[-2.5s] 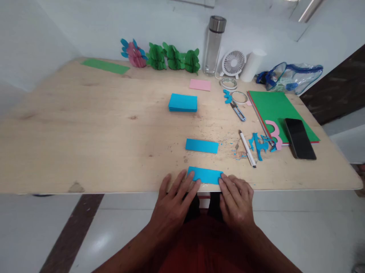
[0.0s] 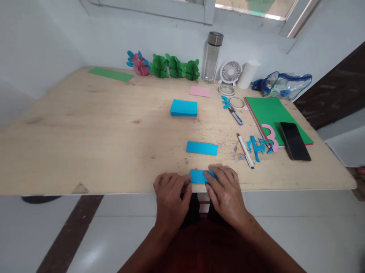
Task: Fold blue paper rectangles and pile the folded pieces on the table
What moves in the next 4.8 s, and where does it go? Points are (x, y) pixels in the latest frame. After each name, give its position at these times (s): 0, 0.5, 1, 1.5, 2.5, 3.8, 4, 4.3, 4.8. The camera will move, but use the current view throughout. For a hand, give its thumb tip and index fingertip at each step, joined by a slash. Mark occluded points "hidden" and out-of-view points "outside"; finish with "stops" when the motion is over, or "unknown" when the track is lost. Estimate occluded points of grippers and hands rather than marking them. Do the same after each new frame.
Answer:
left hand: (188, 182)/(192, 181) (186, 192)/(196, 182) (188, 194)/(196, 182) (188, 196)/(196, 185) (190, 198)/(198, 185) stops
right hand: (209, 185)/(204, 175) (208, 186)/(200, 175) (203, 180)/(197, 167) (203, 176)/(194, 164) (202, 177)/(193, 166) (207, 185)/(199, 172) (207, 197)/(201, 186) (227, 196)/(219, 186) (214, 199)/(206, 187)

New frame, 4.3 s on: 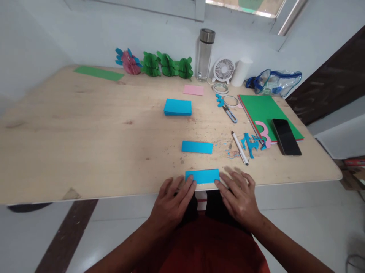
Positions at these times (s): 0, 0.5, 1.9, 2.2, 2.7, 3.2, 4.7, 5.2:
blue paper rectangle: (202, 176) (202, 176) (201, 178) (199, 186) (199, 151) (197, 145) stops
blue paper rectangle: (178, 106) (178, 106) (178, 106) (178, 106) (178, 106) (178, 106) (198, 158) (200, 171)
left hand: (187, 198)/(196, 186) (188, 198)/(196, 185) (184, 200)/(195, 189) (179, 202)/(190, 196) (186, 153)/(191, 153) (184, 150)/(189, 148) (190, 161)/(191, 165) (184, 177)/(189, 175)
right hand: (223, 193)/(215, 184) (211, 196)/(202, 185) (216, 195)/(210, 183) (216, 199)/(210, 185) (209, 158)/(208, 149) (208, 148)/(205, 147) (211, 163)/(209, 145) (214, 179)/(209, 179)

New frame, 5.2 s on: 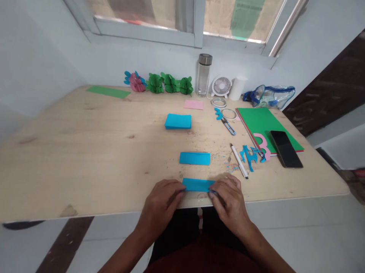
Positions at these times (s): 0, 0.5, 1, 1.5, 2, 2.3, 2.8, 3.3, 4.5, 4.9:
left hand: (182, 192)/(187, 191) (185, 199)/(192, 188) (201, 211)/(204, 193) (201, 214)/(204, 192) (199, 211)/(201, 191) (198, 214)/(202, 194) (197, 209)/(202, 190) (195, 208)/(199, 192) (181, 190)/(186, 189) (182, 189)/(187, 189)
right hand: (213, 194)/(208, 194) (212, 187)/(210, 182) (214, 189)/(212, 173) (214, 187)/(211, 173) (213, 185)/(208, 177) (215, 185)/(209, 179) (215, 184)/(209, 181) (203, 189)/(194, 181) (205, 188)/(193, 176) (198, 188)/(192, 177)

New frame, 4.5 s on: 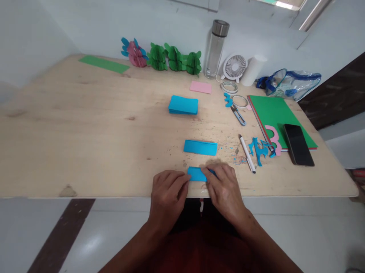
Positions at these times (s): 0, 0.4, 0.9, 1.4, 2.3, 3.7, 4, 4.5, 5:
left hand: (186, 181)/(191, 180) (186, 179)/(191, 179) (187, 178)/(192, 178) (186, 183)/(194, 178) (185, 185)/(194, 179) (187, 186)/(194, 179) (187, 190)/(194, 181) (193, 199)/(195, 182) (192, 199)/(196, 182)
right hand: (210, 180)/(199, 167) (203, 179)/(197, 167) (199, 173)/(198, 171) (198, 172)/(198, 171) (198, 169)/(198, 172) (197, 167)/(199, 170) (198, 167)/(199, 170) (197, 177)/(195, 173) (204, 204)/(202, 185)

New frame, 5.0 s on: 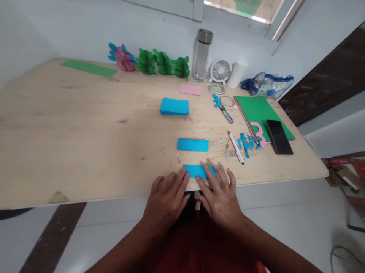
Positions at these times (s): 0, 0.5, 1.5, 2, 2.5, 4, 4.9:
blue paper rectangle: (200, 171) (200, 172) (195, 170) (195, 168) (196, 172) (192, 145) (192, 145)
left hand: (187, 192)/(190, 175) (187, 191)/(190, 176) (179, 196)/(180, 177) (182, 194)/(192, 177) (187, 198)/(191, 181) (183, 152)/(186, 150) (175, 172)/(180, 152)
right hand: (199, 196)/(197, 179) (214, 197)/(213, 180) (202, 191)/(196, 177) (213, 191)/(209, 177) (212, 191)/(208, 177) (193, 160)/(192, 148) (203, 166)/(202, 150)

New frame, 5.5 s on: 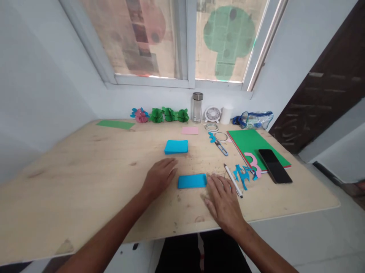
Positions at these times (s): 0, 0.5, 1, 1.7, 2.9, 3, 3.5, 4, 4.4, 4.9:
blue paper rectangle: (177, 146) hidden hidden (180, 146) (197, 195) (196, 205) (195, 204) (195, 199) stops
right hand: (206, 198)/(207, 180) (209, 197)/(208, 178) (208, 197)/(207, 180) (208, 197)/(207, 180) (217, 202)/(213, 183) (216, 212)/(208, 193) (207, 208)/(207, 211) (205, 202)/(209, 209) (205, 199)/(204, 197) (205, 198)/(203, 195)

